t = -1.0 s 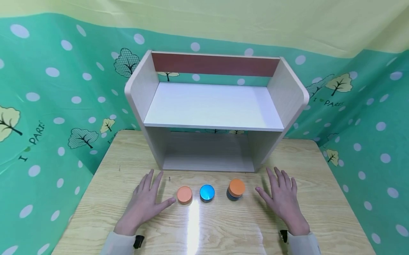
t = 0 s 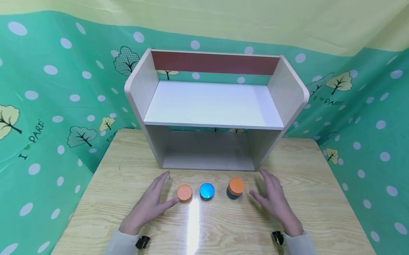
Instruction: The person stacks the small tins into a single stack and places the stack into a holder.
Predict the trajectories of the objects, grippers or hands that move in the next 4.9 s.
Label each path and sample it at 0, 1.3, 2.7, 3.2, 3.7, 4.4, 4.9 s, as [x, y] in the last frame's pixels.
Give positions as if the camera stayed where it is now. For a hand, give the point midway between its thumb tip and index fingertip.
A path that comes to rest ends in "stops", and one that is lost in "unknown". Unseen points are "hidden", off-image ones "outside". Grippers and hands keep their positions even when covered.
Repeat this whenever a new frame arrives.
small orange tin: [185, 193] [185, 193] [184, 193] [184, 193] [186, 191] [190, 186] [194, 184]
left hand: [170, 187] [179, 191] [181, 192] [181, 192] [183, 191] [187, 185] [191, 182]
right hand: [254, 182] [240, 186] [236, 188] stops

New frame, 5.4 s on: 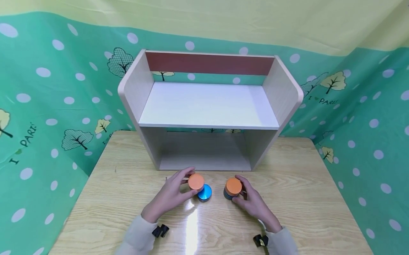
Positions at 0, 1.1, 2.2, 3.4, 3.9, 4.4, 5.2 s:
small orange tin: [196, 183] [203, 178] [218, 177] [235, 183] stops
left hand: [193, 182] [201, 176] [217, 175] [235, 180] [235, 181] [235, 182] [227, 179]

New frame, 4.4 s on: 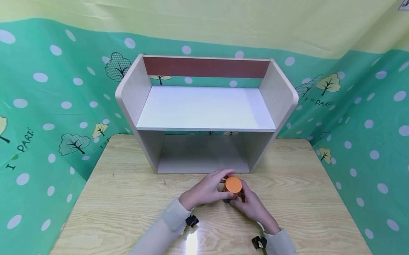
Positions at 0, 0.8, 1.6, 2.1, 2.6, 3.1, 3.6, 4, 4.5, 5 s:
small blue tin: [203, 196] [203, 196] [203, 196] [203, 196] [203, 196] [203, 196] [203, 195] [202, 195] [202, 187] [204, 180]
left hand: [233, 184] [225, 181] [206, 184] [201, 189] [201, 193] [201, 194] [201, 194] [200, 193] [200, 186] [202, 178]

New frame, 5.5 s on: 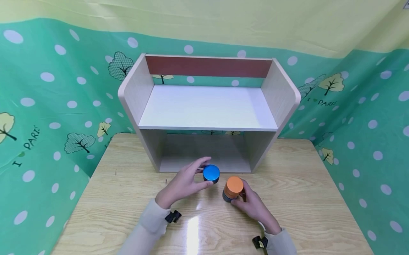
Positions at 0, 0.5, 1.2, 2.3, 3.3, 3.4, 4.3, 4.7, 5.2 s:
small blue tin: [211, 174] [222, 174] [234, 178] [237, 181] stops
left hand: [209, 172] [220, 171] [235, 176] [238, 179] [224, 182] [223, 183] [225, 190] stops

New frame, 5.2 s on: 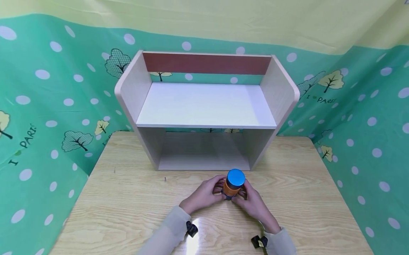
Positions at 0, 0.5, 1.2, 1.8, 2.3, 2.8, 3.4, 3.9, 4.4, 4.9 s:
small orange tin: [233, 187] [233, 187] [227, 186] [219, 183] [216, 182] [214, 180] [214, 176] [213, 169] [214, 162] [213, 153]
small blue tin: [235, 179] [235, 179] [229, 177] [221, 174] [218, 172] [216, 170] [216, 163] [215, 157] [215, 148] [215, 138]
small orange tin: [231, 192] [230, 192] [225, 191] [218, 189] [214, 188] [213, 187] [212, 182] [212, 177] [212, 170] [212, 163]
small blue tin: [228, 197] [228, 197] [223, 196] [216, 195] [213, 193] [211, 193] [211, 188] [210, 184] [211, 178] [211, 172]
left hand: [226, 188] [225, 189] [220, 186] [212, 184] [209, 184] [207, 182] [205, 178] [204, 174] [204, 167] [203, 160]
right hand: [232, 190] [231, 190] [226, 188] [219, 186] [217, 184] [216, 182] [216, 178] [217, 173] [218, 167] [219, 160]

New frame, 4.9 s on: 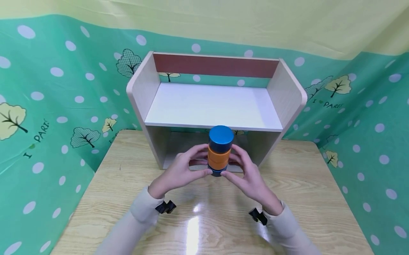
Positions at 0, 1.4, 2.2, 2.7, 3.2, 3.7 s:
small orange tin: [219, 154] [223, 115] [221, 95] [220, 94] [219, 89] [219, 85]
small blue tin: [221, 139] [226, 95] [224, 74] [222, 74] [222, 70] [222, 66]
small orange tin: [218, 164] [220, 129] [219, 109] [218, 107] [218, 103] [217, 99]
small blue tin: [217, 172] [218, 140] [217, 122] [216, 119] [216, 115] [215, 111]
left hand: [209, 160] [211, 125] [210, 106] [209, 104] [208, 101] [208, 98]
right hand: [225, 160] [228, 126] [225, 107] [222, 105] [221, 100] [221, 97]

